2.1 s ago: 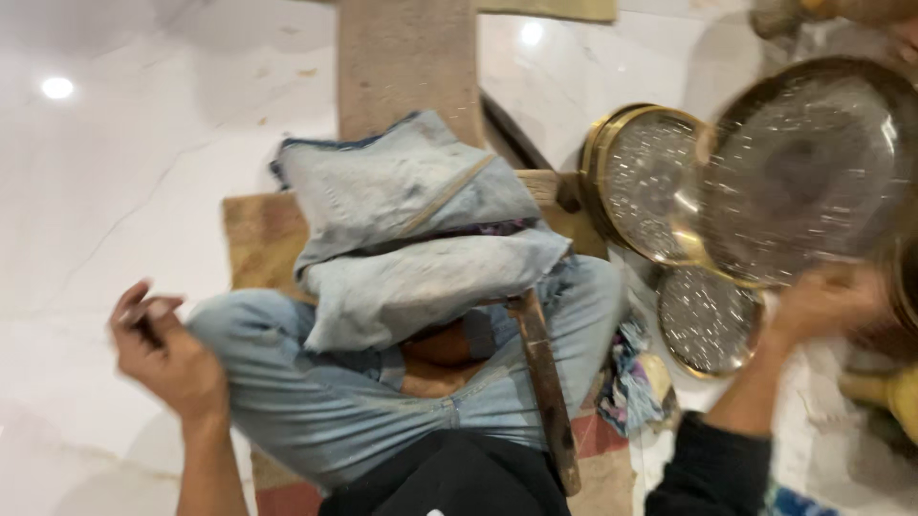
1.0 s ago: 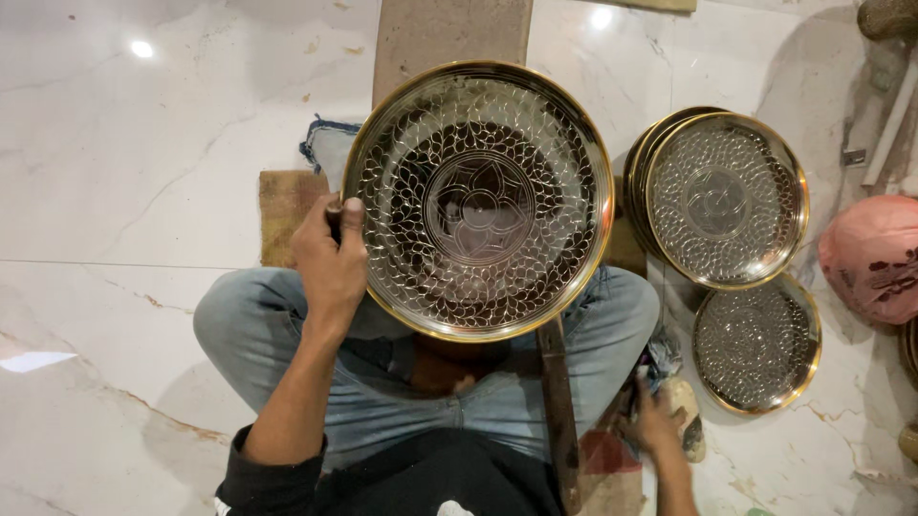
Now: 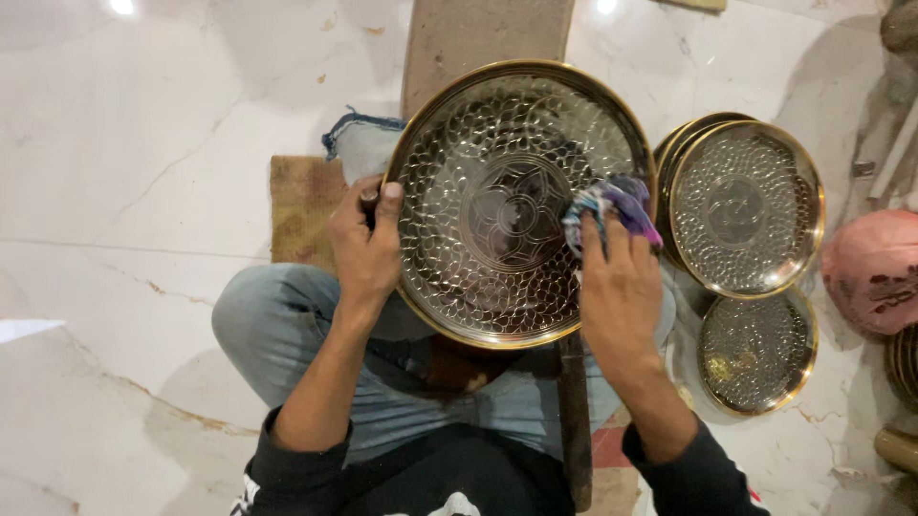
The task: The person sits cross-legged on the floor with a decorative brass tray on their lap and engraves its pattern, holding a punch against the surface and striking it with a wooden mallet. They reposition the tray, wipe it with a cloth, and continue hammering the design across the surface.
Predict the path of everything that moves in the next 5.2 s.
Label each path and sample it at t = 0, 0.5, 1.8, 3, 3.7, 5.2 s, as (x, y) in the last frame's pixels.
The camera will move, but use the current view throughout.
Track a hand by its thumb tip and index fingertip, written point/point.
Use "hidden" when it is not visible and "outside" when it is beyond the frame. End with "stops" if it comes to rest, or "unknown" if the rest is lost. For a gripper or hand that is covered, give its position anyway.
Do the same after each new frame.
dark metal punch: (370, 205) (374, 205) (357, 197) (310, 142) (529, 213) (459, 240)
wooden mallet stick: (575, 419) (575, 419) (575, 419) (648, 358) (697, 289) (585, 209)
blue and purple rag: (610, 212) (534, 80) (481, 321) (736, 420) stops
left hand: (395, 176)/(396, 174) (400, 178)/(394, 185) (385, 169)/(377, 167) (345, 145)/(317, 123) (525, 236)/(551, 189) (484, 232)/(471, 218)
right hand: (590, 262)/(583, 223) (503, 106)/(496, 80) (504, 365)/(487, 337) (604, 392)/(625, 371) (630, 340)/(689, 289) (629, 241)/(583, 183)

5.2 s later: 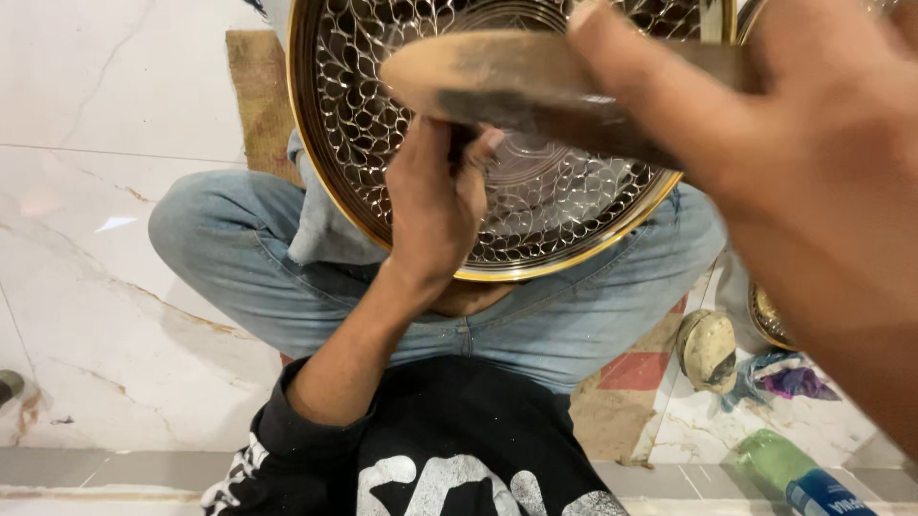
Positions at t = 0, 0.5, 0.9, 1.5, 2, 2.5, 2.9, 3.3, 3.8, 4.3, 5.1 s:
dark metal punch: (459, 140) (471, 106) (489, 98) (573, 119) (593, 149) (553, 80) (498, 96) (473, 90) (573, 92) (597, 117) (633, 153)
wooden mallet stick: (602, 97) (643, 65) (783, 90) (722, 174) (732, 237) (836, 153) (807, 109) (767, 89) (840, 177) (769, 243) (791, 277)
left hand: (492, 130)/(473, 111) (503, 128)/(472, 82) (518, 123)/(499, 79) (552, 151)/(588, 100) (559, 156)/(622, 123) (542, 124)/(558, 56) (525, 120)/(510, 68) (507, 117)/(476, 82) (556, 133)/(588, 70) unknown
right hand: (676, 143)/(617, 57) (754, 151)/(739, 89) (751, 157)/(770, 117) (721, 242)/(816, 166) (697, 276)/(782, 226) (741, 239)/(850, 184) (746, 198)/(811, 134) (761, 180)/(794, 129) (787, 241)/(800, 203) (666, 289)/(774, 246) (697, 269)/(840, 222)

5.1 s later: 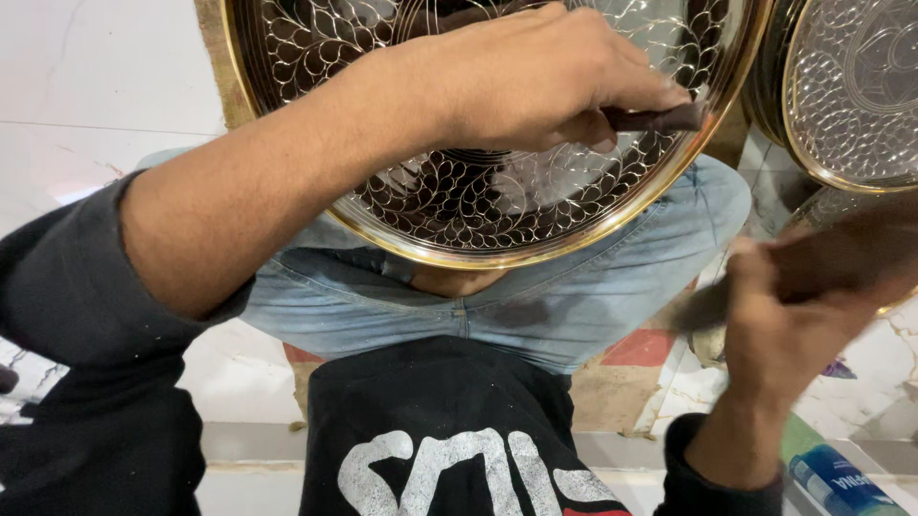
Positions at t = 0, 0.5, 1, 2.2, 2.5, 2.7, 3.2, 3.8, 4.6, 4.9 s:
dark metal punch: (648, 119) (643, 131) (524, 81) (638, 134) (560, 39) (549, 54) (619, 95) (623, 124) (602, 69) (532, 65)
wooden mallet stick: (818, 258) (751, 208) (710, 70) (826, 248) (832, 212) (803, 107) (879, 160) (829, 233) (887, 157) (783, 47)
left hand: (603, 140)/(691, 105) (597, 155)/(673, 116) (550, 98)/(524, 70) (584, 152)/(642, 121) (579, 94)/(582, 6) (557, 97)/(554, 20) (595, 134)/(647, 72) (569, 151)/(648, 109) (574, 115)/(607, 48) (552, 101)/(530, 43)
right hand: (713, 245)/(879, 196) (709, 273)/(848, 246) (800, 178)/(848, 106) (728, 259)/(861, 245) (700, 264)/(863, 234) (774, 191)/(880, 114) (785, 199)/(814, 169) (718, 247)/(840, 214) (778, 198)/(892, 116) (787, 154)/(872, 77)

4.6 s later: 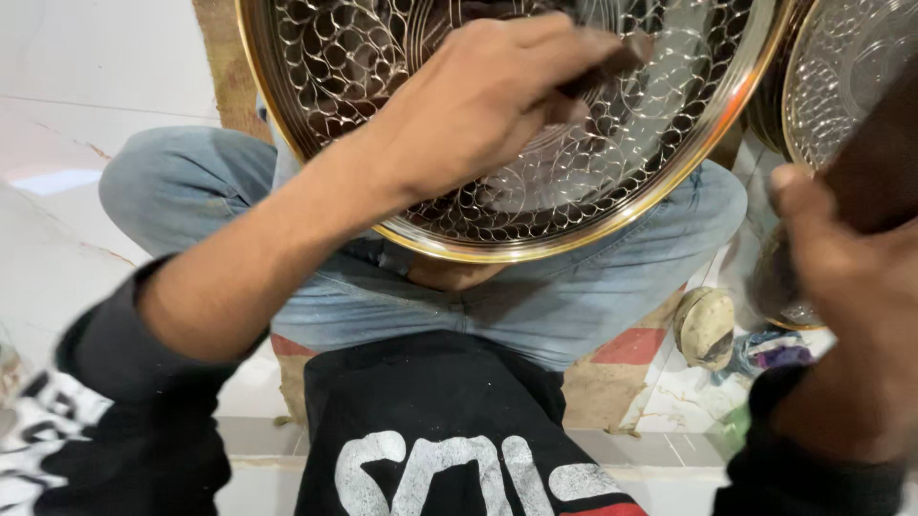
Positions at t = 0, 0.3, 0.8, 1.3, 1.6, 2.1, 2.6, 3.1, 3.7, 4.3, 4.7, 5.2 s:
large engraved brass tray: (545, 136) (545, 136) (545, 136) (545, 136) (545, 136) (545, 136) (545, 136) (545, 136) (545, 136) (519, 46) (544, 17) (544, 17)
dark metal punch: (605, 67) (537, 59) (623, 73) (628, 90) (624, 98) (502, 78) (462, 86) (607, 75) (211, 9) (224, 107) (408, 69) (412, 67)
wooden mallet stick: (872, 165) (776, 55) (855, 138) (809, 177) (822, 176) (736, 65) (883, 47) (887, 184) (675, 242) (563, 206) (748, 119) outside
left hand: (576, 113)/(612, 46) (555, 97)/(537, 37) (595, 118)/(656, 44) (588, 128)/(658, 57) (579, 123)/(648, 73) (529, 99)/(509, 44) (517, 99)/(477, 77) (584, 120)/(626, 57) outside/(286, 3) (275, 115)/(231, 87) (458, 84)/(407, 52) (462, 75)/(420, 48)
right hand: (767, 202)/(879, 125) (776, 159)/(859, 88) (762, 209)/(872, 175) (748, 241)/(835, 179) (738, 243)/(840, 187) (697, 141)/(767, 26) (767, 135)/(806, 77) (791, 209)/(820, 168) (603, 309)/(694, 231) (566, 296)/(601, 193) (671, 225)/(775, 142) (656, 59)/outside

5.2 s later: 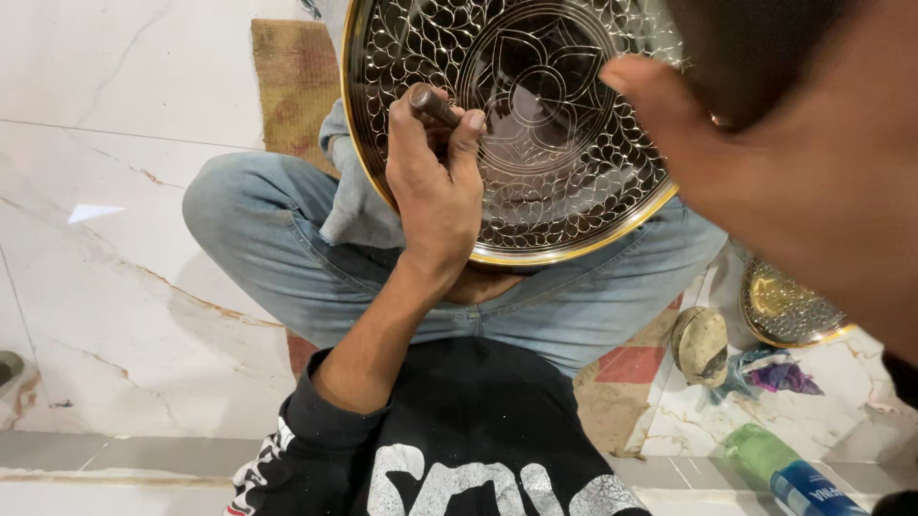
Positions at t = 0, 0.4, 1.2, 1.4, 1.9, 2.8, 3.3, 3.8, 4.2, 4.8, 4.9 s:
dark metal punch: (436, 107) (439, 134) (575, 105) (591, 152) (581, 110) (521, 91) (510, 88) (447, 166) (464, 99) (517, 89) (538, 88)
wooden mallet stick: (753, 50) (461, 63) (813, 148) (772, 242) (787, 234) (717, 88) (777, 94) (453, 116) (587, 106) (718, 97) (758, 128)
left hand: (478, 115)/(443, 92) (480, 120)/(445, 106) (548, 139)/(586, 92) (550, 158)/(607, 131) (547, 139)/(598, 88) (529, 120)/(516, 61) (520, 121)/(513, 71) (475, 142)/(448, 118) (495, 121)/(460, 82) (528, 120)/(520, 63) (537, 125)/(546, 67)
right hand: (647, 99)/(692, 29) (650, 97)/(575, 16) (720, 220)/(783, 157) (664, 259)/(776, 228) (707, 231)/(856, 187) (737, 157)/(748, 50) (727, 164)/(749, 101) (619, 152)/(583, 76) unknown

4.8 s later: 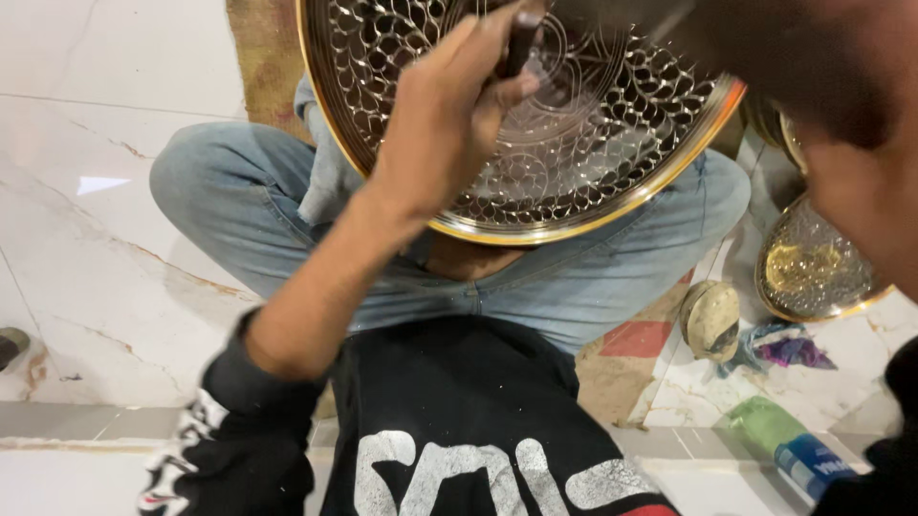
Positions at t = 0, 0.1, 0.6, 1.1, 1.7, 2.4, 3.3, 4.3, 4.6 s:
large engraved brass tray: (542, 69) (542, 69) (542, 69) (542, 69) (542, 69) (542, 69) (542, 69) (534, 43) (533, 40)
dark metal punch: (518, 46) (542, 43) (478, 27) (462, 69) (496, 65) (605, 87) (349, 99) (429, 245) (411, 102)
wooden mallet stick: (746, 50) (789, 85) (776, 151) (817, 60) (795, 61) (823, 222) (587, 98) (794, 202) (770, 182)
left hand: (531, 81)/(521, 14) (540, 87)/(551, 19) (542, 61)/outside (502, 85)/(470, 44) (529, 88)/(506, 48) (568, 122)/(625, 65) (416, 74)/(379, 47) (446, 240)/(431, 204) (460, 129)/(430, 78)
right hand: (760, 120)/(782, 94) (780, 157)/(812, 126) (708, 207)/(829, 101) (730, 130)/(748, 106) (754, 137)/(775, 65) (707, 260)/(846, 227) (713, 204)/(690, 41) (664, 243)/(738, 224) (647, 230)/(720, 202)

